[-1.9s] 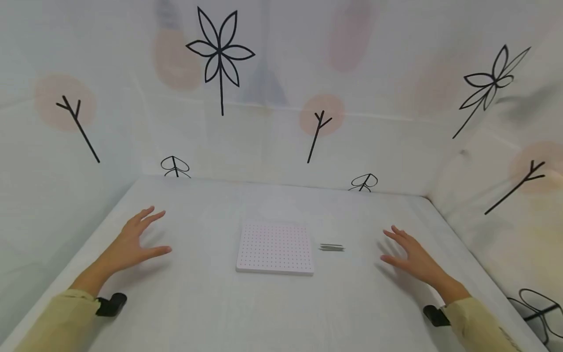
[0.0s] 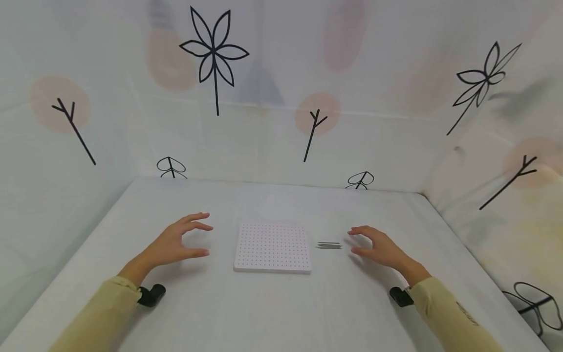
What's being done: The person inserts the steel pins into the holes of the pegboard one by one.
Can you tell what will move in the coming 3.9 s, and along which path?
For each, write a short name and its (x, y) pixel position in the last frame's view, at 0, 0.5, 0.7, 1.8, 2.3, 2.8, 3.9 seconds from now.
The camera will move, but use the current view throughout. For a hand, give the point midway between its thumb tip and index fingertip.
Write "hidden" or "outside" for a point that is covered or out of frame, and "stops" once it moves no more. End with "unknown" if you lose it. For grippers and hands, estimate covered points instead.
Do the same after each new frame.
left hand: (217, 242) (227, 246) (230, 249) (250, 263) stops
right hand: (359, 243) (351, 243) (349, 242) (337, 242) (336, 242) stops

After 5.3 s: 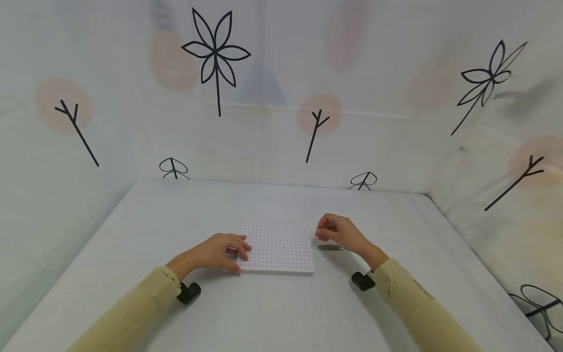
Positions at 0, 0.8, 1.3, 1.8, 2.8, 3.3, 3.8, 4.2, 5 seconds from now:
thin steel pin: (318, 237) (304, 240) (295, 242) (288, 245) (272, 249) stops
right hand: (326, 233) (314, 233) (306, 235) (298, 238) (283, 243) (278, 246) (276, 250) (280, 250) (301, 249)

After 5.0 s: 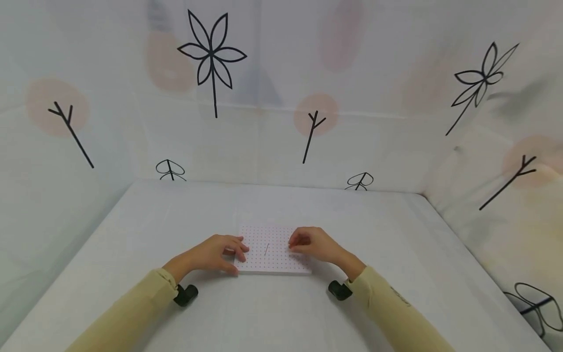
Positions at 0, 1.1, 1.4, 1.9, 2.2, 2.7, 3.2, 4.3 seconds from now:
thin steel pin: hidden hidden hidden hidden (326, 246) (324, 246) (323, 245) (319, 237)
right hand: (298, 249) (323, 248) (328, 247) (334, 246) (332, 247) (330, 248) (330, 247) (327, 234)

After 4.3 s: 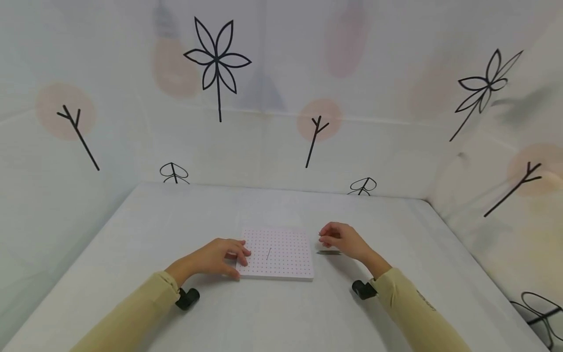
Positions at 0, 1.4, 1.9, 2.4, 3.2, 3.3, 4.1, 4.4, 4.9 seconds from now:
thin steel pin: (321, 242) (295, 249) (284, 254) (274, 255) stops
right hand: (329, 239) (305, 244) (294, 250) (283, 253) stops

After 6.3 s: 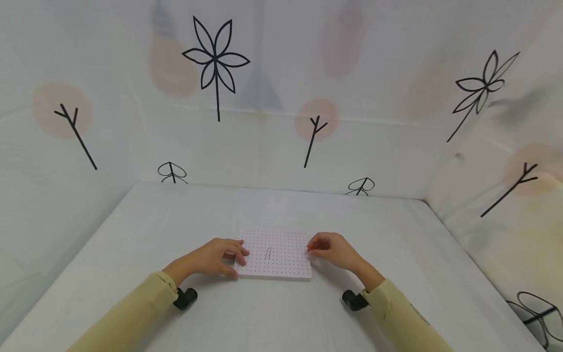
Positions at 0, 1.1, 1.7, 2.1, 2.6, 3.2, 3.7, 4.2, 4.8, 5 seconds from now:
thin steel pin: hidden (326, 251) (325, 252) (325, 251) (324, 251) (323, 240) (313, 244) (302, 247) (289, 250) (285, 252)
right hand: (317, 252) (335, 253) (333, 253) (333, 254) (332, 252) (330, 241) (322, 241) (313, 242) (300, 245) (296, 245)

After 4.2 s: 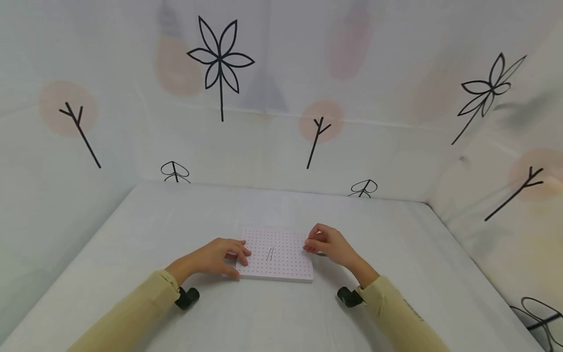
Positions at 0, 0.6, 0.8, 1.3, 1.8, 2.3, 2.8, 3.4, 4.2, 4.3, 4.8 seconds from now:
thin steel pin: (304, 248) (292, 252) (287, 253) (280, 254) stops
right hand: (315, 244) (303, 246) (299, 246) (291, 250) (285, 256) (284, 258) (295, 259) (309, 258) (326, 256) (329, 256) (338, 254)

